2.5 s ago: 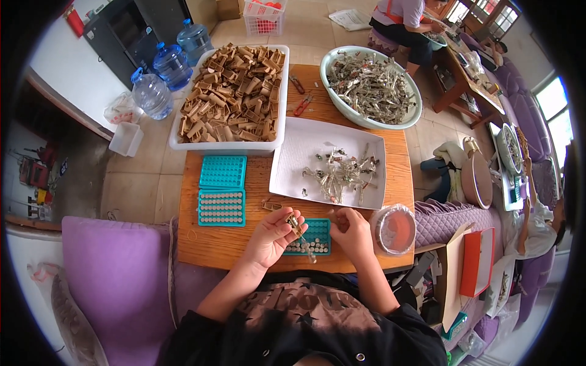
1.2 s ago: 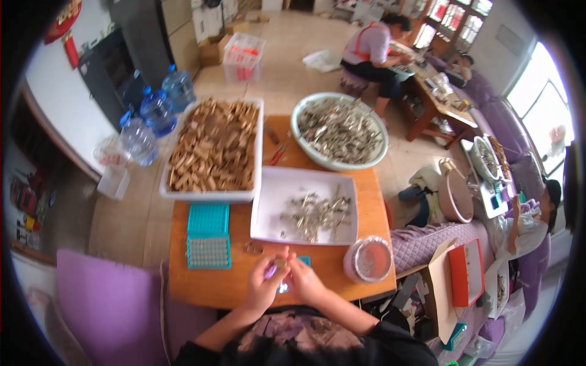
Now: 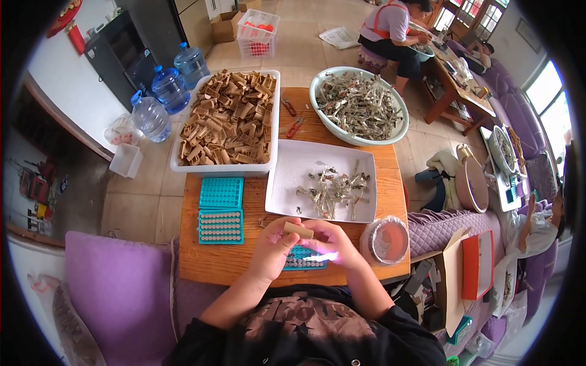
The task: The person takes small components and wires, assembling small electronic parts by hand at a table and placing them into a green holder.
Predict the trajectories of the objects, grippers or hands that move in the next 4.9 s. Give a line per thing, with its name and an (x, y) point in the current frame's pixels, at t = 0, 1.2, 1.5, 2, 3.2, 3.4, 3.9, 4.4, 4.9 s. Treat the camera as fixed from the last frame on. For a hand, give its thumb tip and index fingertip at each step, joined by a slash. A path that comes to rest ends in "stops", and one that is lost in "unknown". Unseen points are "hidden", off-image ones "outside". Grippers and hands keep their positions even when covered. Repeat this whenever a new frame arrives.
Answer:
brown plastic battery casing with LED wire: (299, 231) (306, 245) (301, 266) (282, 263) (291, 247) (288, 242) (301, 245) (303, 244) (308, 250)
left hand: (291, 234)/(296, 220) (310, 254)/(306, 236) (303, 273)/(305, 256) (293, 268)/(289, 260) (307, 251)/(306, 247) (301, 243)/(303, 241) (304, 249)/(310, 248) (313, 251)/(314, 244) (316, 257)/(319, 246)
right hand: (307, 240)/(301, 227) (307, 248)/(302, 234) (352, 251)/(347, 242) (373, 238)/(375, 236) (315, 251)/(310, 235) (314, 249)/(314, 242) (310, 248)/(313, 246) (315, 249)/(317, 243) (318, 250)/(320, 245)

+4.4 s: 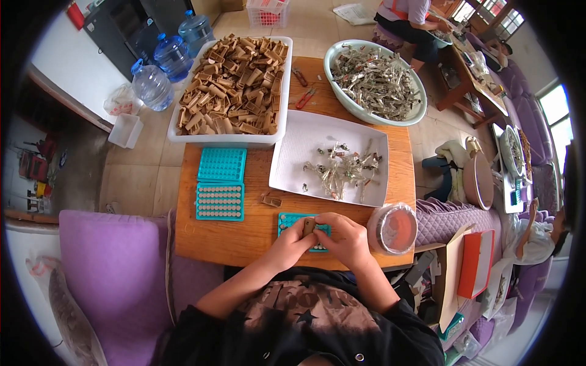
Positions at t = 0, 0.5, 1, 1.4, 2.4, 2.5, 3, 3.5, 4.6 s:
brown plastic battery casing with LED wire: (309, 226) (313, 234) (439, 190) hidden hidden hidden hidden hidden hidden
brown plastic battery casing: hidden hidden hidden hidden hidden (245, 209) (293, 281) (287, 214) (282, 223)
small LED wire light component: hidden hidden hidden hidden hidden hidden (325, 152) (314, 207) (313, 218)
left hand: (318, 234)/(320, 226) (321, 241)/(325, 230) (299, 219)/(314, 198) (269, 227)/(280, 223) (252, 150)/(248, 148) (255, 217)/(254, 214) (287, 275)/(292, 276) (309, 214)/(307, 197) (306, 224)/(302, 213)
right hand: (321, 232)/(323, 226) (324, 234)/(327, 230) (436, 199)/(439, 194) (417, 192)/(413, 190) (334, 174)/(332, 168) (318, 174)/(314, 170) (333, 156)/(336, 152) (314, 209)/(320, 203) (315, 228)/(314, 220)

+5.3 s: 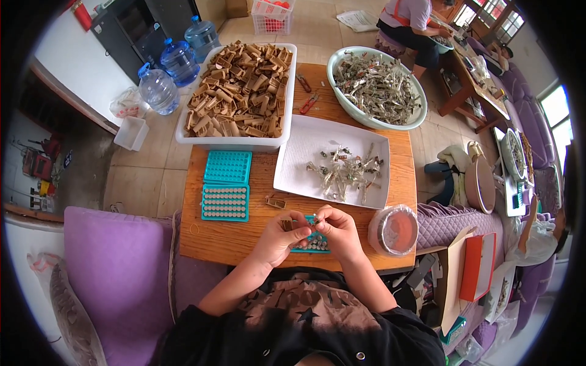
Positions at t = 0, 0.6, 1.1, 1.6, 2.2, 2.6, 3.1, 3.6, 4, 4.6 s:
brown plastic battery casing: (287, 225) (293, 230) (292, 225) (286, 225) (297, 231) (293, 225) (291, 228) (269, 218) (263, 220) (275, 216)
small LED wire light component: (316, 221) (322, 218) (317, 223) (294, 233) (311, 266) (317, 239) (312, 252) (284, 242) (278, 241) (281, 236)
left hand: (307, 229)/(303, 224) (314, 239)/(303, 231) (291, 223)/(299, 215) (290, 234)/(296, 216) (296, 237)/(302, 220) (289, 228)/(292, 211) (289, 232)/(289, 220) (272, 221)/(267, 214) (256, 213)/(263, 209) (271, 219)/(272, 205)
right hand: (318, 224)/(318, 221) (325, 222)/(323, 218) (320, 225)/(321, 220) (300, 235)/(301, 230) (301, 242)/(303, 224) (306, 239)/(308, 212) (301, 234)/(302, 218) (303, 230)/(303, 222) (290, 231)/(291, 224) (292, 220)/(292, 213)

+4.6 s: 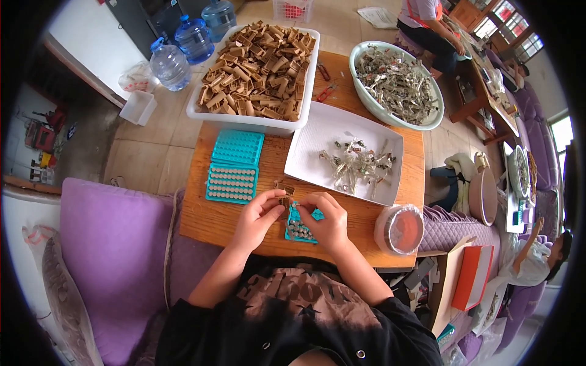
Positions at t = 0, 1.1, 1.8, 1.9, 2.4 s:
left hand: (280, 205)/(282, 191) (277, 208)/(278, 193) (291, 212)/(289, 195) (293, 212)/(290, 194) (287, 212)/(285, 195)

